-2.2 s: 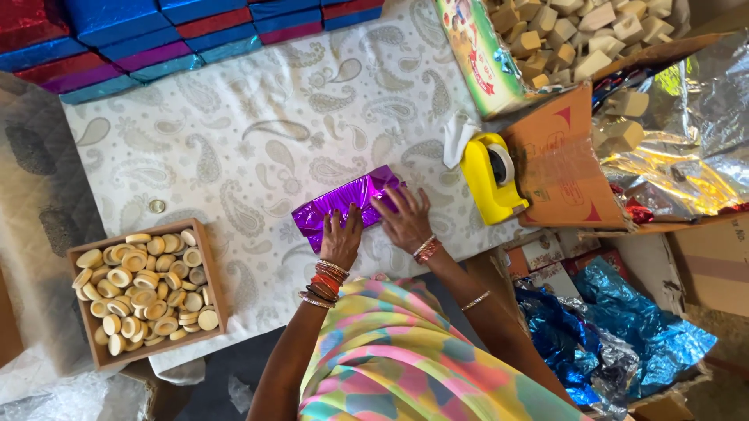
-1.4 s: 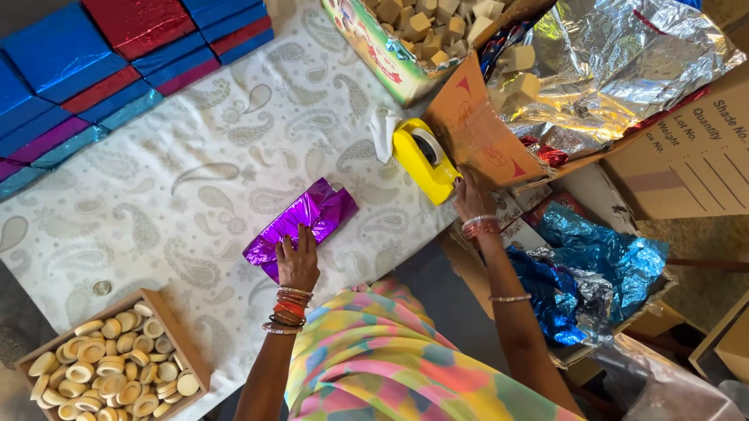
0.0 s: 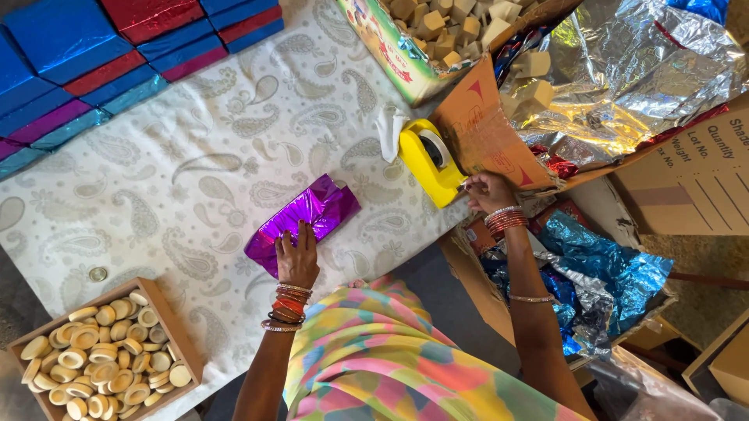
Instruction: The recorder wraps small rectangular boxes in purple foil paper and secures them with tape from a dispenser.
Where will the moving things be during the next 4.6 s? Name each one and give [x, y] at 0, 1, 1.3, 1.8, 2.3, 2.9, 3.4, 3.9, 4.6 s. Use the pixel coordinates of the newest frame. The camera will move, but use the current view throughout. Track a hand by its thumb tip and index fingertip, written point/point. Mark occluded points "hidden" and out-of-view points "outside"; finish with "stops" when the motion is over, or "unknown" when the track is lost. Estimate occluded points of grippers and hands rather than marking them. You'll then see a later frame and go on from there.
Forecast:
right hand: [469, 188]/[467, 184] [475, 198]/[475, 184] [475, 198]/[476, 186] [471, 185]/[478, 192] [459, 213]/[472, 210] [357, 243]/[359, 238] [331, 223]/[327, 222] [318, 214]/[313, 217] [335, 217]/[329, 209]

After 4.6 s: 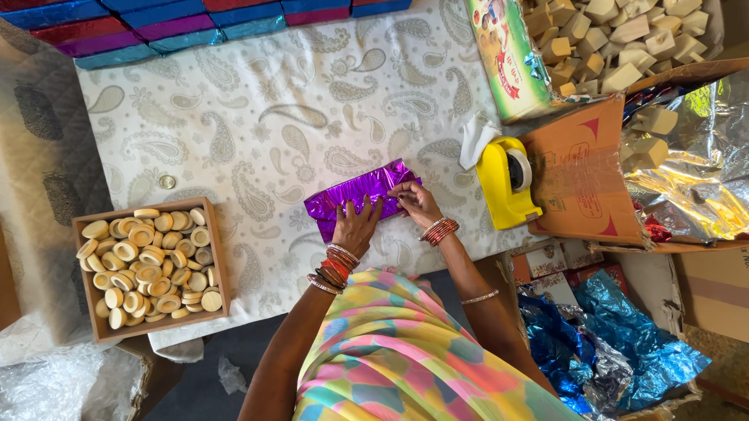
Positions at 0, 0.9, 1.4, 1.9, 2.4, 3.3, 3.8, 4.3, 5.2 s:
left hand: [365, 224]/[378, 196] [366, 224]/[379, 198] [364, 226]/[379, 199] [364, 225]/[379, 197] [365, 225]/[378, 199] [365, 226]/[377, 200] [363, 229]/[372, 206] [360, 241]/[358, 215] [350, 241]/[349, 222]
right hand: [399, 199]/[396, 190] [394, 202]/[388, 198] [392, 200]/[387, 197] [389, 203]/[387, 197] [387, 201]/[388, 192] [387, 195]/[400, 178] [379, 229]/[374, 201] [384, 215]/[371, 197] [381, 218]/[356, 212]

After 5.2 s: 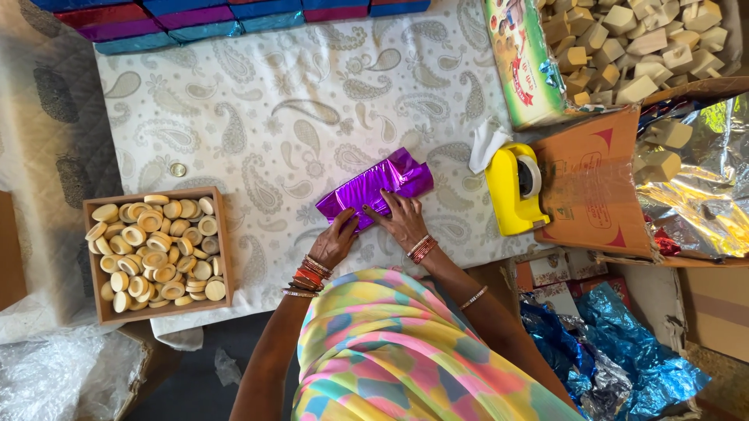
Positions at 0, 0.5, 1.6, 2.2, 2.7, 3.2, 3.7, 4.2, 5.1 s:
right hand: [387, 215]/[363, 207] [388, 214]/[364, 207] [546, 221]/[547, 204] [546, 217]/[539, 209] [537, 226]/[539, 211] [540, 231]/[550, 207] [544, 232]/[552, 210] [539, 228]/[551, 208] [409, 228]/[411, 222]

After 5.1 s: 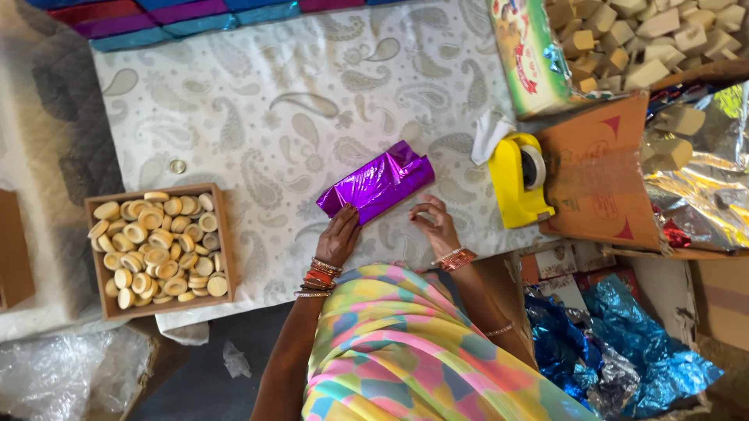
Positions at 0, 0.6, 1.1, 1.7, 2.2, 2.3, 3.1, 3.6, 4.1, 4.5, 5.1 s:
box wrapped in purple foil: [376, 184] [373, 183] [374, 183] [375, 184] [374, 184] [375, 184] [375, 184] [374, 185] [373, 185] [383, 188] [368, 202]
left hand: [358, 226]/[356, 212] [356, 228]/[355, 214] [356, 228]/[355, 214] [357, 230]/[356, 214] [356, 230]/[357, 215] [357, 230]/[357, 215] [358, 230]/[358, 216] [357, 229]/[357, 216] [360, 228]/[356, 210] [344, 176]/[343, 166] [326, 209]/[332, 206]
right hand: [412, 221]/[414, 215] [370, 204]/[363, 206] [368, 204]/[362, 205] [366, 210]/[361, 204] [363, 213]/[363, 192] [363, 213]/[363, 190] [378, 232]/[367, 212] [365, 228]/[359, 204] [386, 232]/[371, 214] [398, 218]/[404, 204] [396, 223]/[396, 196]

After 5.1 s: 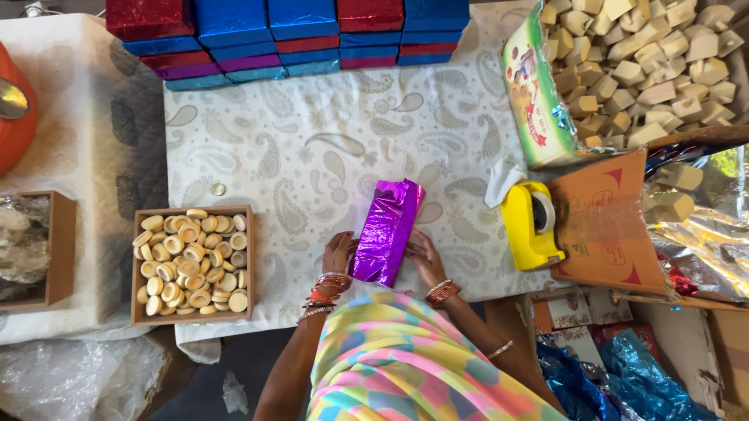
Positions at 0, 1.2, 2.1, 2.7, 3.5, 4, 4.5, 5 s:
box wrapped in purple foil: [387, 233] [387, 218] stops
left hand: [348, 235]/[353, 233] [367, 236]/[355, 223] [374, 231]/[359, 212] [377, 236]/[378, 217] [377, 235]/[370, 211] [377, 235]/[370, 202] [375, 233]/[380, 218] [372, 234]/[378, 215]
right hand: [412, 256]/[414, 230] [414, 236]/[423, 212] [409, 231]/[419, 206] [408, 232]/[417, 208] [410, 230]/[408, 215] [411, 231]/[407, 216] [409, 232]/[405, 219] [422, 227]/[414, 209]

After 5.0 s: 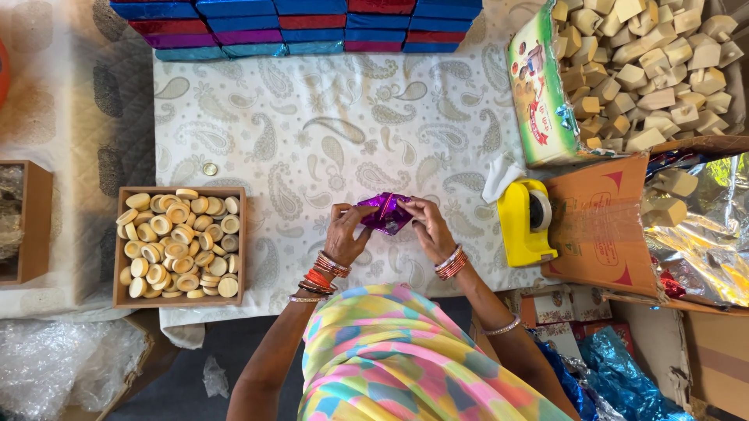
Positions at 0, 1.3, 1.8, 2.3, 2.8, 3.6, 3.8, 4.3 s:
left hand: [367, 229]/[375, 210] [379, 217]/[372, 195] [372, 213]/[371, 203] [369, 215]/[375, 211] [368, 215]/[376, 209] [378, 247]/[374, 210] [372, 245]/[373, 211] [368, 233]/[375, 219]
right hand: [418, 223]/[410, 205] [397, 216]/[400, 189] [394, 215]/[396, 191] [397, 217]/[384, 197] [397, 218]/[395, 212] [402, 214]/[400, 213] [403, 213]/[401, 212] [406, 219]/[397, 213]

